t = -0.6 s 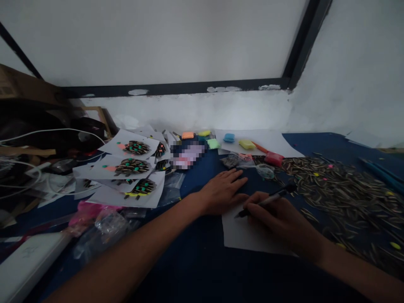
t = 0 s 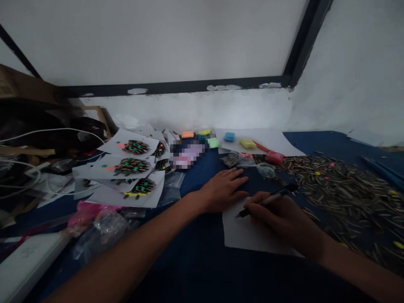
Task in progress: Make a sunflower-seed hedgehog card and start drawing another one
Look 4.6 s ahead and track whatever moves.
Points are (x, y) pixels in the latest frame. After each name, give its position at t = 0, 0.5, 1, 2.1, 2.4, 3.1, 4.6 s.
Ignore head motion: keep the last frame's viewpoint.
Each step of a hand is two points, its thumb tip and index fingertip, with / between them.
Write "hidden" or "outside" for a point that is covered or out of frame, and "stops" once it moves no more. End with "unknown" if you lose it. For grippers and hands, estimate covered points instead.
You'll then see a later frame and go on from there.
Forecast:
right hand: (246, 202)/(251, 221) (245, 203)/(251, 221) (248, 204)/(250, 215) (246, 205)/(249, 217) (246, 206)/(245, 214) (250, 204)/(252, 216) (248, 205)/(251, 215)

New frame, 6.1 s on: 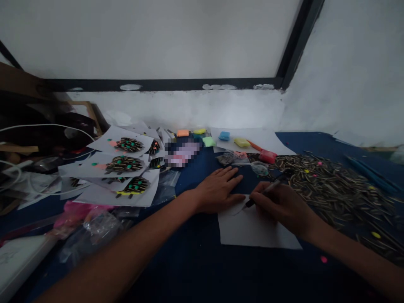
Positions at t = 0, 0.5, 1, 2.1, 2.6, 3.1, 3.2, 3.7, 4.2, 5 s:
black marker pen: (268, 190) (270, 193) (272, 192) (283, 189) (290, 190) (296, 194) (296, 194) (278, 203) (264, 203) (263, 202)
right hand: (249, 193)/(258, 211) (251, 195)/(256, 212) (251, 196)/(257, 216) (261, 192)/(268, 209) (268, 196)/(276, 209) (273, 199)/(284, 213) (273, 199)/(285, 214) (251, 204)/(254, 217) (241, 205)/(245, 216) (240, 204)/(242, 214)

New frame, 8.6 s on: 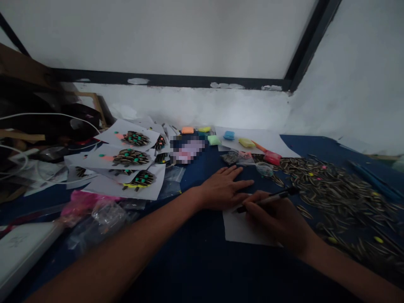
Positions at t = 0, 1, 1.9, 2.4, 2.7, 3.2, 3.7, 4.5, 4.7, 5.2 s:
black marker pen: (267, 200) (267, 202) (268, 202) (273, 203) (278, 204) (283, 205) (292, 200) (298, 192) (296, 193) (297, 197)
right hand: (244, 201)/(246, 213) (244, 204)/(244, 213) (245, 205)/(249, 220) (249, 206)/(254, 219) (255, 208)/(261, 224) (265, 211)/(272, 225) (273, 208)/(288, 224) (278, 201)/(289, 214) (277, 201)/(288, 215) (276, 202)/(292, 219)

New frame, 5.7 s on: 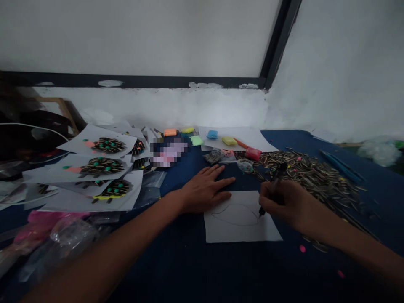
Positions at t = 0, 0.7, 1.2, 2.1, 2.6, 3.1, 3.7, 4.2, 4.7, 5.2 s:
black marker pen: (273, 190) (276, 187) (264, 199) (262, 206) (268, 208) (275, 212) stops
right hand: (254, 197)/(270, 211) (253, 193)/(257, 206) (239, 202)/(238, 206) (240, 207)/(238, 215) (242, 210)/(240, 220) (248, 212)/(249, 225) stops

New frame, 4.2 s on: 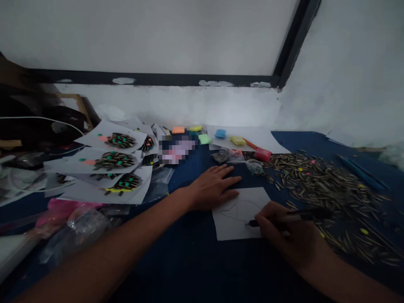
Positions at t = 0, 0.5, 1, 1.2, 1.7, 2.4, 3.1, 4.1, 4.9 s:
black marker pen: (288, 218) (288, 217) (288, 215) (287, 213) (290, 210) (301, 207) (295, 209) (295, 206) (307, 206)
right hand: (258, 216)/(260, 230) (258, 216)/(261, 230) (258, 217)/(260, 230) (259, 214)/(260, 228) (262, 209)/(264, 224) (268, 209)/(276, 230) (266, 211)/(273, 232) (266, 209)/(274, 228) (277, 197)/(266, 188)

